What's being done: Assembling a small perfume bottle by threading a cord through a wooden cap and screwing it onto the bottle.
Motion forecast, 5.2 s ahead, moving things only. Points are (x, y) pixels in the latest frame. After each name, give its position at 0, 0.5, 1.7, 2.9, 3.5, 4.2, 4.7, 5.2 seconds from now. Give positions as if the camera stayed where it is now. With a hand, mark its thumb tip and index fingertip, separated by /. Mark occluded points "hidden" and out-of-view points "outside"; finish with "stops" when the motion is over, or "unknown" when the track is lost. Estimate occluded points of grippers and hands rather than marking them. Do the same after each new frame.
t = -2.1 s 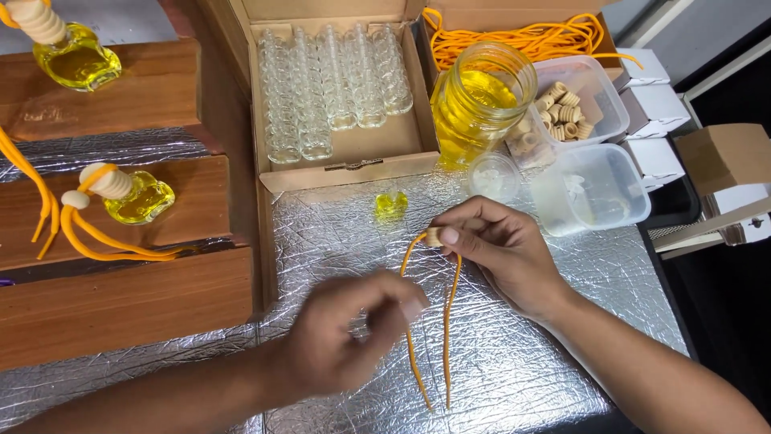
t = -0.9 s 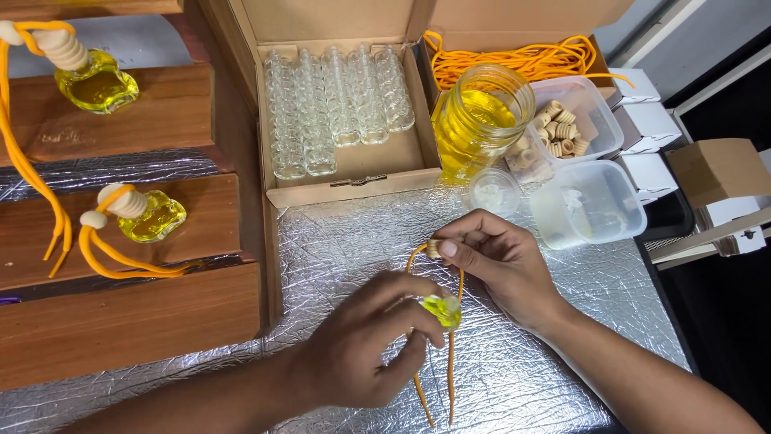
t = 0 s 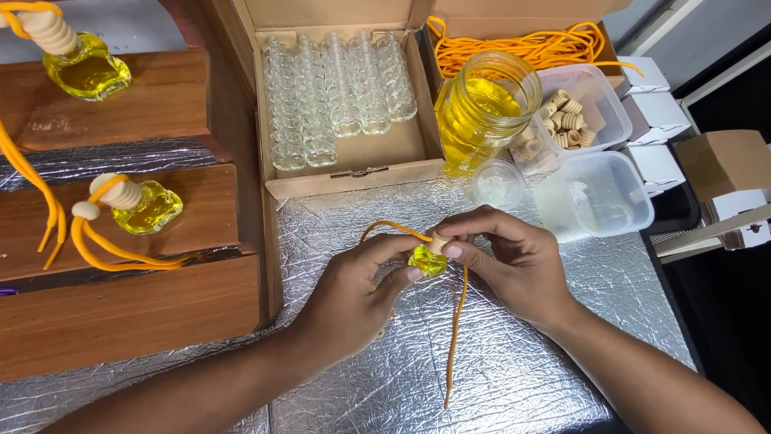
orange cord: (466, 275) (468, 281) (460, 301) (460, 284) (461, 296) (458, 300) (451, 284) (455, 292)
left hand: (419, 271)/(427, 243) (416, 269)/(416, 265) (413, 274)/(431, 268) (425, 285)/(419, 255) (422, 277)/(421, 261) (426, 281)/(420, 250) (420, 283)/(416, 268) (428, 287)/(419, 270)
right hand: (449, 254)/(442, 232) (444, 266)/(448, 241) (436, 269)/(426, 241) (444, 258)/(429, 229) (442, 266)/(425, 242) (438, 271)/(430, 245) (449, 259)/(433, 237) (448, 263)/(435, 241)

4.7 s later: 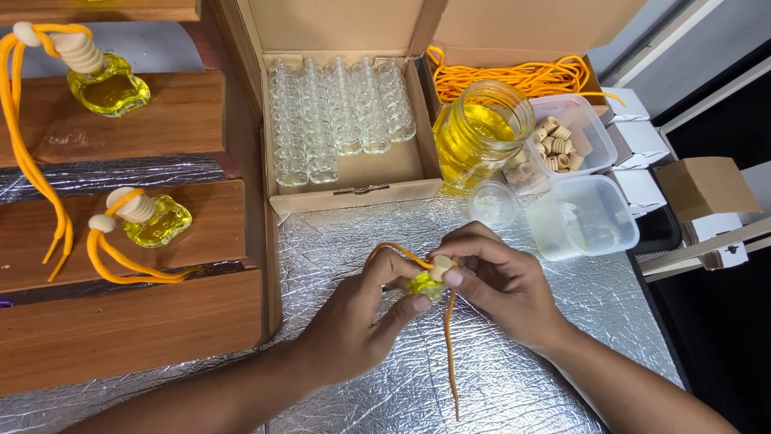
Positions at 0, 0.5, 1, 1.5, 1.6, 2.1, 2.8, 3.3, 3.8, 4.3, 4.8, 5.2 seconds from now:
small glass bottle of yellow perfume: (426, 286) (431, 287) (423, 291) (423, 295) (425, 296) (430, 297) (429, 305) (428, 311) (417, 284) (414, 278) stops
ribbed wooden cap: (441, 265) (443, 267) (439, 277) (439, 282) (441, 282) (446, 282) (448, 290) (443, 299) (435, 275) (423, 269) stops
orange cord: (451, 301) (455, 309) (451, 314) (453, 320) (458, 325) (462, 322) (448, 326) (448, 330) (457, 313) (400, 267) (383, 252) (385, 252)
left hand: (422, 299)/(417, 285) (430, 304)/(420, 287) (432, 303)/(421, 282) (432, 305)/(434, 291) (434, 308)/(432, 298) (436, 321)/(429, 296) (428, 320)/(449, 293) (435, 329)/(431, 305) (431, 302)/(429, 263) (414, 310)/(386, 315) (313, 333)/(344, 321) (323, 312)/(347, 303)
right hand: (448, 277)/(433, 255) (448, 281)/(436, 259) (442, 290)/(433, 266) (440, 295)/(430, 270) (442, 296)/(434, 274) (447, 297)/(435, 275) (449, 310)/(426, 282) (442, 315)/(429, 281) (436, 287)/(419, 261) (431, 284)/(412, 250) (432, 402)/(420, 376) (431, 391)/(437, 390)

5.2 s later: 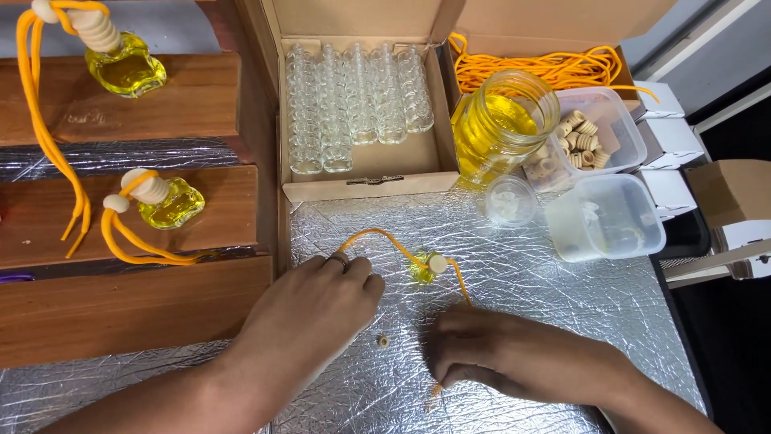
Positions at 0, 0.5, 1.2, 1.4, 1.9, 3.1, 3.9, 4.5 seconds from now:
orange cord: (398, 245) (400, 250) (445, 276) (441, 275) (434, 288) (437, 302) (437, 291) (447, 298)
left hand: (333, 301)/(357, 293) (324, 299)/(352, 291) (429, 285)/(429, 279) (432, 289)/(427, 275) (434, 297)/(448, 288) (433, 304)/(439, 299) (412, 267)/(418, 268) (424, 291)/(429, 252)
right hand: (438, 387)/(444, 387) (456, 289)/(455, 279) (465, 293)/(468, 288) (457, 298)/(462, 291) (434, 313)/(436, 298) (445, 312)/(443, 292) (403, 381)/(368, 349) (460, 294)/(461, 273)

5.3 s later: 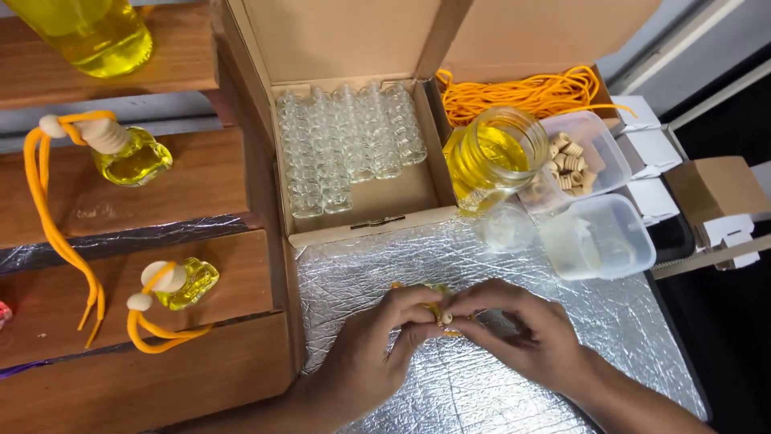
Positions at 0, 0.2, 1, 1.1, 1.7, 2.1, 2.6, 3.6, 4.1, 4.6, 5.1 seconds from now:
orange cord: (451, 333) (397, 286) (407, 291) (413, 290) (450, 345) (446, 350) (433, 372) (425, 358) (449, 350) (459, 347) (453, 325)
small wooden bead: (447, 318) (445, 324) (443, 331) (442, 332) (441, 337) hidden hidden hidden hidden hidden hidden
left hand: (438, 337)/(437, 296) (431, 336)/(437, 301) (399, 327)/(396, 296) (402, 320)/(410, 298) (418, 324)/(423, 286) (404, 319)/(420, 304) (410, 345)/(421, 336) (400, 342)/(406, 326) (415, 352)/(421, 344) (423, 342)/(429, 320) (425, 311)/(426, 291)
right hand: (456, 340)/(459, 304) (455, 344)/(465, 306) (479, 350)/(474, 328) (474, 356)/(470, 341) (458, 339)/(446, 332) (466, 272)/(459, 271) (462, 293)/(456, 290) (452, 264)/(444, 260) (505, 266)/(480, 261) (495, 276)/(469, 276) (486, 277)/(460, 278)

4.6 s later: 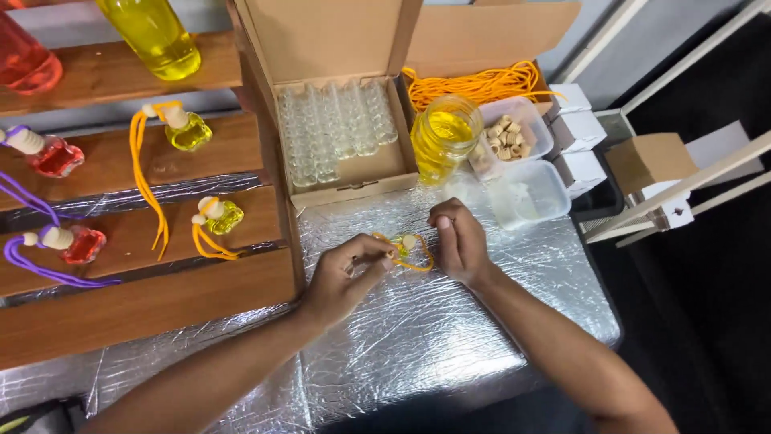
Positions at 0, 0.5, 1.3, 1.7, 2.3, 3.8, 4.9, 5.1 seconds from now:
orange cord: (417, 268) (413, 252) (383, 232) (384, 231) (402, 249) (439, 231) (471, 221) (471, 220)
left hand: (391, 264)/(396, 250) (393, 243)/(394, 230) (399, 253)/(400, 241) (400, 253)/(400, 241) (400, 252)/(407, 242) (405, 260)/(408, 251) (407, 251)/(407, 249) (404, 250)/(403, 247)
right hand: (445, 219)/(429, 222) (436, 218)/(420, 222) (410, 246)/(411, 244) (408, 248)/(405, 242) (410, 246)/(409, 243) (482, 206)/(474, 208) (545, 189)/(534, 191) (559, 185)/(547, 188)

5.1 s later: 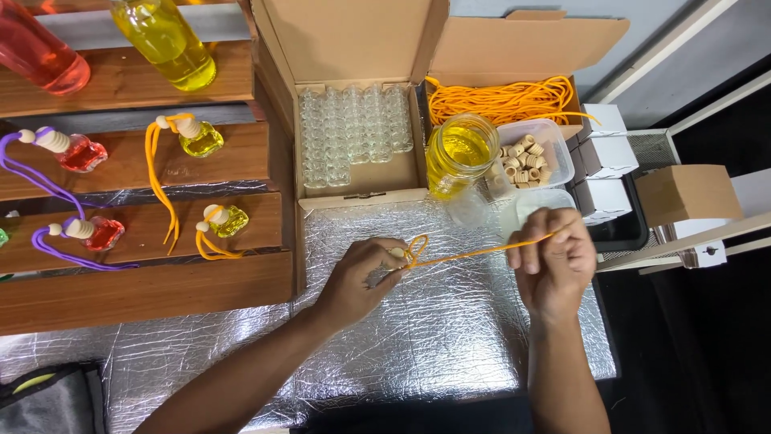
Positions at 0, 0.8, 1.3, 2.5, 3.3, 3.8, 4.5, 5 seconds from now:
small glass bottle of yellow perfume: (393, 257) (381, 251) (379, 251) (378, 249) (380, 253) stops
orange cord: (470, 253) (396, 258) (454, 242) (398, 273) (447, 305) (413, 263) (423, 268) (422, 277)
small wooden bead: (408, 266) (401, 261) (396, 257) (392, 262) (403, 257) (399, 259) (396, 258) (392, 264)
left hand: (401, 271)/(400, 269) (388, 258)/(390, 249) (393, 266)/(393, 244) (388, 264)/(387, 243) (390, 267)/(387, 246) (390, 264)/(393, 248) (382, 261)/(390, 249) (377, 261)/(387, 250)
right hand: (564, 232)/(553, 233) (405, 268)/(400, 259) (401, 269)/(400, 260) (401, 266)/(403, 250) (414, 264)/(409, 262) (404, 269)/(399, 265) (400, 267)/(395, 264) (395, 271)/(391, 272)

